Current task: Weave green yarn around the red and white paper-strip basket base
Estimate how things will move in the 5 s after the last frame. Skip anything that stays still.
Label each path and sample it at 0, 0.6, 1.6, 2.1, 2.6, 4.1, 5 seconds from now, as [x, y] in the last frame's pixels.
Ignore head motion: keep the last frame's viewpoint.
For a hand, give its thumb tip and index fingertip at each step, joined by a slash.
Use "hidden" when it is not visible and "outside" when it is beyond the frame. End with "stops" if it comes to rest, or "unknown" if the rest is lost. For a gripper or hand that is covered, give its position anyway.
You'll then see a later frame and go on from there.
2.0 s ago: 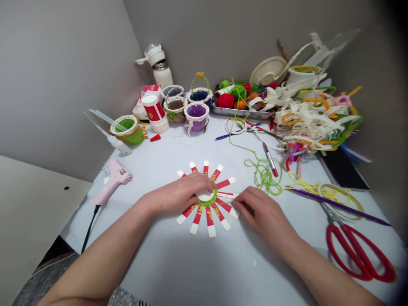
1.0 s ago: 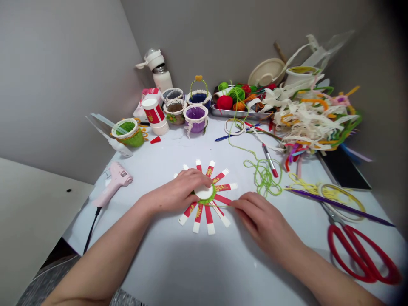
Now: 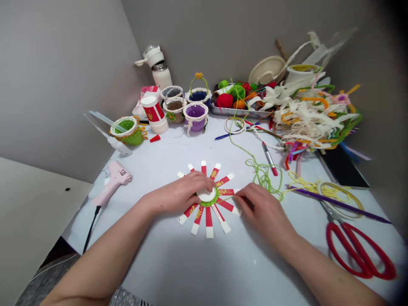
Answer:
green yarn strand: [261, 174] [262, 174] [260, 182] [261, 177] [262, 176] [262, 178] [261, 183]
left hand: [201, 196]/[215, 197] [213, 202]/[217, 188] [200, 192]/[211, 193] [206, 202]/[214, 202] [207, 200]/[215, 189] [204, 204]/[221, 201] [199, 193]/[212, 191]
right hand: [236, 197]/[236, 203] [236, 194]/[234, 198] [240, 217]/[236, 227] [233, 194]/[235, 202] [238, 198]/[232, 200] [234, 194]/[233, 200] [239, 220]/[230, 225]

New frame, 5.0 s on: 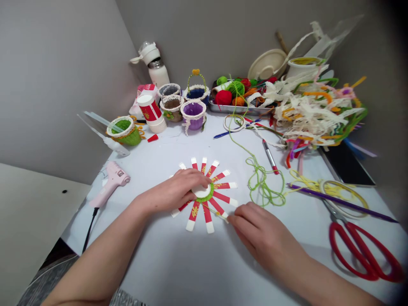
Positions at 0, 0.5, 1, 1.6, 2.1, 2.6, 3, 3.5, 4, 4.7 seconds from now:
red and white paper-strip basket base: [202, 190] [202, 191] [202, 191] [207, 192] [208, 191] [209, 193] [210, 194] [209, 192] stops
left hand: [198, 193]/[210, 191] [198, 192]/[210, 192] [198, 195]/[211, 196] [207, 204]/[212, 211] [219, 209]/[216, 211] [218, 207]/[218, 215] [217, 207]/[221, 215] stops
right hand: [238, 221]/[229, 225] [243, 226]/[239, 237] [238, 217]/[233, 221] [220, 211]/[218, 216] [227, 207]/[226, 214] [226, 210]/[226, 218] [226, 214]/[227, 224] [233, 205]/[233, 213] [227, 206]/[228, 212] [233, 218]/[235, 227]

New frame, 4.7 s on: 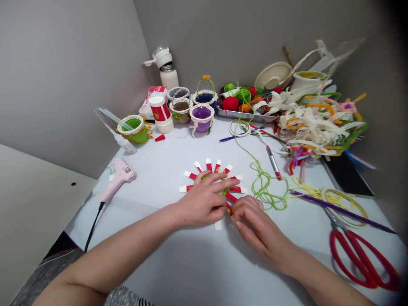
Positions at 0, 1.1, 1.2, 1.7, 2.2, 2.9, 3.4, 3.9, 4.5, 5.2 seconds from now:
green yarn strand: [265, 186] [264, 180] [264, 180] [263, 173] [265, 175] [266, 184] [266, 191] stops
left hand: [222, 207]/[223, 213] [212, 199]/[234, 192] [209, 198]/[233, 191] [210, 204]/[235, 203] [219, 201]/[230, 197] [208, 194]/[222, 197] [207, 193]/[221, 199] [208, 197]/[221, 199] [212, 198]/[218, 200] [211, 198]/[215, 200]
right hand: [238, 219]/[240, 228] [238, 210]/[239, 218] [240, 207]/[240, 214] [246, 189]/[245, 194] [249, 191]/[248, 197] [248, 212]/[242, 219] [253, 240]/[248, 253] [266, 242]/[239, 231] [257, 254]/[232, 234] [256, 244]/[238, 231]

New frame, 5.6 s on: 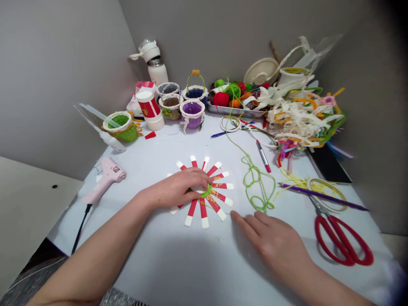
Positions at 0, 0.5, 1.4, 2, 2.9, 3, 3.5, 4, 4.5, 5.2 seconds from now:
green yarn strand: [257, 184] [252, 167] [253, 169] [257, 183] [256, 174] [256, 173] [257, 182] [255, 176] [256, 173] [255, 181]
left hand: [202, 193]/[209, 195] [200, 192]/[210, 196] [197, 187]/[213, 188] [194, 189]/[211, 189] [208, 199]/[215, 186] [206, 195]/[215, 183] [192, 189]/[211, 188] [194, 190]/[214, 191] [209, 200]/[216, 194] [198, 192]/[210, 197]
right hand: [255, 225]/[235, 214] [234, 177]/[230, 180] [239, 191]/[229, 193] [237, 222]/[235, 235] [231, 187]/[229, 191] [233, 188]/[230, 191] [231, 222]/[227, 232] [231, 202]/[231, 209] [231, 191]/[230, 196] [234, 222]/[233, 234]

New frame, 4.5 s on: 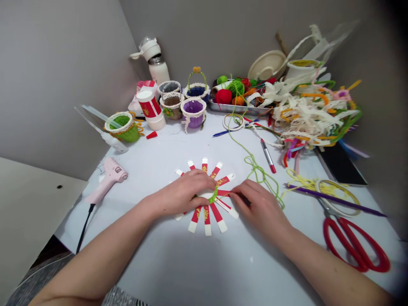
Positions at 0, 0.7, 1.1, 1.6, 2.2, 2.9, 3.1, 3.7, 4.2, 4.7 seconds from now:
green yarn strand: [259, 174] [259, 182] [259, 180] [258, 172] [259, 172] [256, 181] [256, 181] [255, 169] [257, 169] [257, 176]
left hand: [210, 202]/[217, 196] [199, 193]/[212, 199] [197, 194]/[211, 201] [207, 200]/[214, 203] [198, 191]/[210, 188] [197, 195]/[205, 199] [197, 196]/[204, 202] [199, 199]/[208, 207] [208, 202]/[212, 191] [202, 194]/[213, 199]
right hand: [233, 192]/[232, 198] [237, 225]/[236, 237] [244, 215]/[238, 224] [235, 189]/[233, 195] [240, 194]/[230, 196] [242, 228]/[241, 240] [244, 227]/[241, 238] [234, 187]/[232, 193] [237, 188]/[234, 193] [237, 205]/[229, 207]

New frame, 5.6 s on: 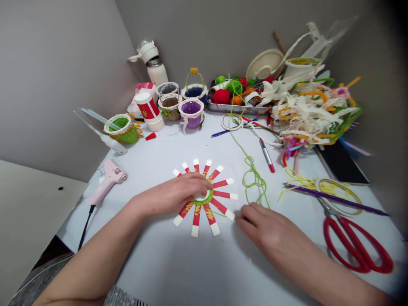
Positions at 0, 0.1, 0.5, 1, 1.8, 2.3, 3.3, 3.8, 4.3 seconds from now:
green yarn strand: [254, 180] [255, 180] [252, 171] [251, 168] [250, 168] [250, 166] [253, 179] [252, 184] [252, 172]
right hand: [252, 224]/[244, 233] [252, 221]/[243, 230] [238, 198]/[233, 202] [233, 193]/[229, 196] [233, 191]/[229, 195] [234, 187]/[232, 191] [239, 213]/[231, 220] [244, 223]/[238, 232] [230, 188]/[231, 194]

